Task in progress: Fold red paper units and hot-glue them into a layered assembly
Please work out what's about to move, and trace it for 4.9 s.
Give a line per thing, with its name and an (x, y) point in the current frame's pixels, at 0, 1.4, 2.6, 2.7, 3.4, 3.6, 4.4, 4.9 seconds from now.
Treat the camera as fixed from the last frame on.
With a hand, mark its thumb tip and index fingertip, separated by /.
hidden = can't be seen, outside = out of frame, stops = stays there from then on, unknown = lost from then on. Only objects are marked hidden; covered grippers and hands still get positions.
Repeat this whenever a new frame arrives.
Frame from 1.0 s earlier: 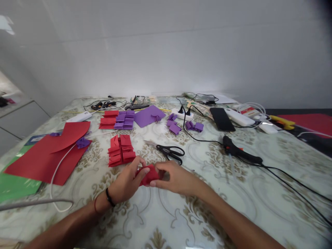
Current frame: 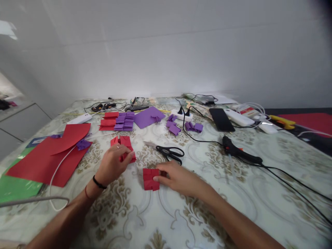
folded red paper unit: (151, 179) (151, 180) (151, 166) (151, 164) (149, 169) (148, 172) (149, 174) (149, 177)
left hand: (133, 154)/(132, 160) (127, 162)/(132, 159) (146, 167)/(140, 178) (145, 166)/(146, 168) (149, 171)/(147, 173) (150, 173)/(148, 177) (149, 173)/(144, 180) (149, 176)/(149, 180)
right hand: (154, 178)/(163, 182) (154, 178)/(161, 182) (153, 167)/(160, 175) (155, 165)/(155, 169) (157, 162)/(153, 164) (151, 170)/(158, 178) (153, 174)/(160, 179) (156, 179)/(161, 179)

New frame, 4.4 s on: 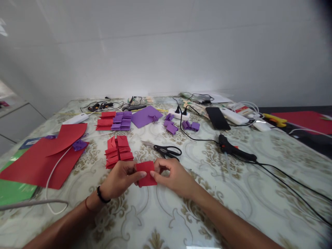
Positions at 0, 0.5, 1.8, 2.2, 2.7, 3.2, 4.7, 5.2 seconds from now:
folded red paper unit: (146, 174) (147, 177) (151, 184) (149, 184) (151, 176) (150, 178) (146, 177) (147, 178)
left hand: (147, 173)/(142, 180) (147, 176)/(147, 180) (147, 177)/(142, 189) (146, 178)/(140, 188) (147, 174)/(141, 185) (145, 174)/(139, 183) (146, 174)/(141, 179) (146, 177)/(147, 178)
right hand: (151, 174)/(157, 178) (153, 179)/(158, 179) (151, 178)/(152, 180) (154, 177)/(154, 180) (151, 173)/(149, 174) (151, 174)/(152, 176) (152, 173)/(154, 175) (151, 178)/(153, 180)

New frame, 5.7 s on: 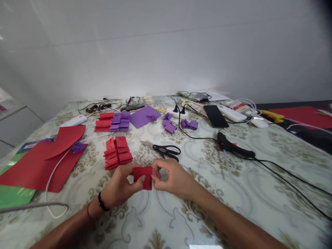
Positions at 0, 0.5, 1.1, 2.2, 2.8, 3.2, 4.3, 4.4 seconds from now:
folded red paper unit: (144, 178) (146, 175) (147, 180) (145, 174) (143, 171) (143, 168) (137, 159) (138, 160)
left hand: (144, 175)/(143, 180) (146, 174)/(146, 177) (146, 182)/(143, 184) (146, 175)/(144, 178) (144, 171)/(142, 175) (141, 164)/(141, 175) (138, 158)/(135, 163) (139, 160)/(136, 161)
right hand: (155, 178)/(157, 179) (151, 175)/(158, 178) (148, 183)/(154, 184) (149, 174)/(155, 178) (150, 171)/(153, 172) (151, 165)/(151, 163) unknown

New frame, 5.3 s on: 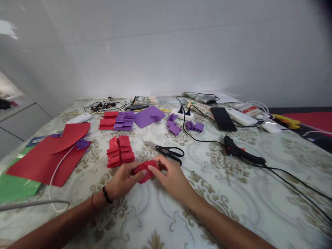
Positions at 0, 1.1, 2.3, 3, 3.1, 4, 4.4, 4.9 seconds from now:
folded red paper unit: (146, 171) (143, 169) (146, 167) (142, 172) (142, 173) (143, 173) (144, 174) (143, 177)
left hand: (147, 170)/(144, 178) (134, 170)/(125, 176) (141, 170)/(140, 175) (140, 172)/(141, 161) (141, 175)/(143, 164) (141, 170)/(140, 161) (143, 174)/(136, 182) (143, 175)/(139, 182)
right hand: (149, 166)/(150, 168) (153, 168)/(157, 172) (147, 171)/(155, 178) (146, 174)/(146, 177) (145, 174)/(145, 176) (143, 174)/(147, 174) (144, 172)/(150, 177) (141, 175)/(154, 182)

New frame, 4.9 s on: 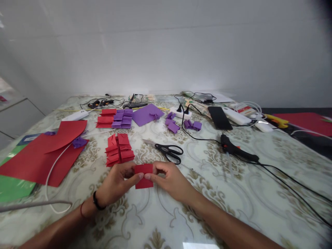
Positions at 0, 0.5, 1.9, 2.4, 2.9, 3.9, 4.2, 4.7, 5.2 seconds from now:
folded red paper unit: (144, 176) (144, 174) (145, 183) (146, 177) (145, 168) (145, 172) stops
left hand: (144, 174)/(139, 181) (142, 170)/(141, 169) (137, 171)/(141, 175) (140, 172)/(142, 169) (141, 176)/(140, 169) (143, 172)/(132, 180) (142, 171)/(133, 169) (144, 172)/(141, 166) (142, 171)/(142, 167)
right hand: (142, 174)/(155, 181) (145, 170)/(148, 171) (152, 172)/(149, 176) (150, 169)/(149, 168) (148, 176)/(147, 170) (147, 171)/(158, 177) (146, 170)/(157, 174) (143, 171)/(153, 180) (145, 170)/(155, 181)

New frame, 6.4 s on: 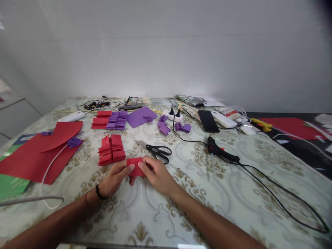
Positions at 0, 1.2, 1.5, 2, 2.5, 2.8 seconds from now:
folded red paper unit: (136, 167) (132, 175) (131, 172) (132, 177) (133, 177) (134, 179)
left hand: (135, 164)/(133, 181) (131, 171)/(126, 191) (129, 166)/(129, 164) (130, 173)/(132, 174) (131, 170)/(133, 164) (133, 172)/(134, 179)
right hand: (138, 163)/(147, 173) (132, 171)/(140, 184) (135, 172)/(137, 169) (134, 172)/(134, 174) (136, 168)/(137, 167) (135, 170)/(138, 177)

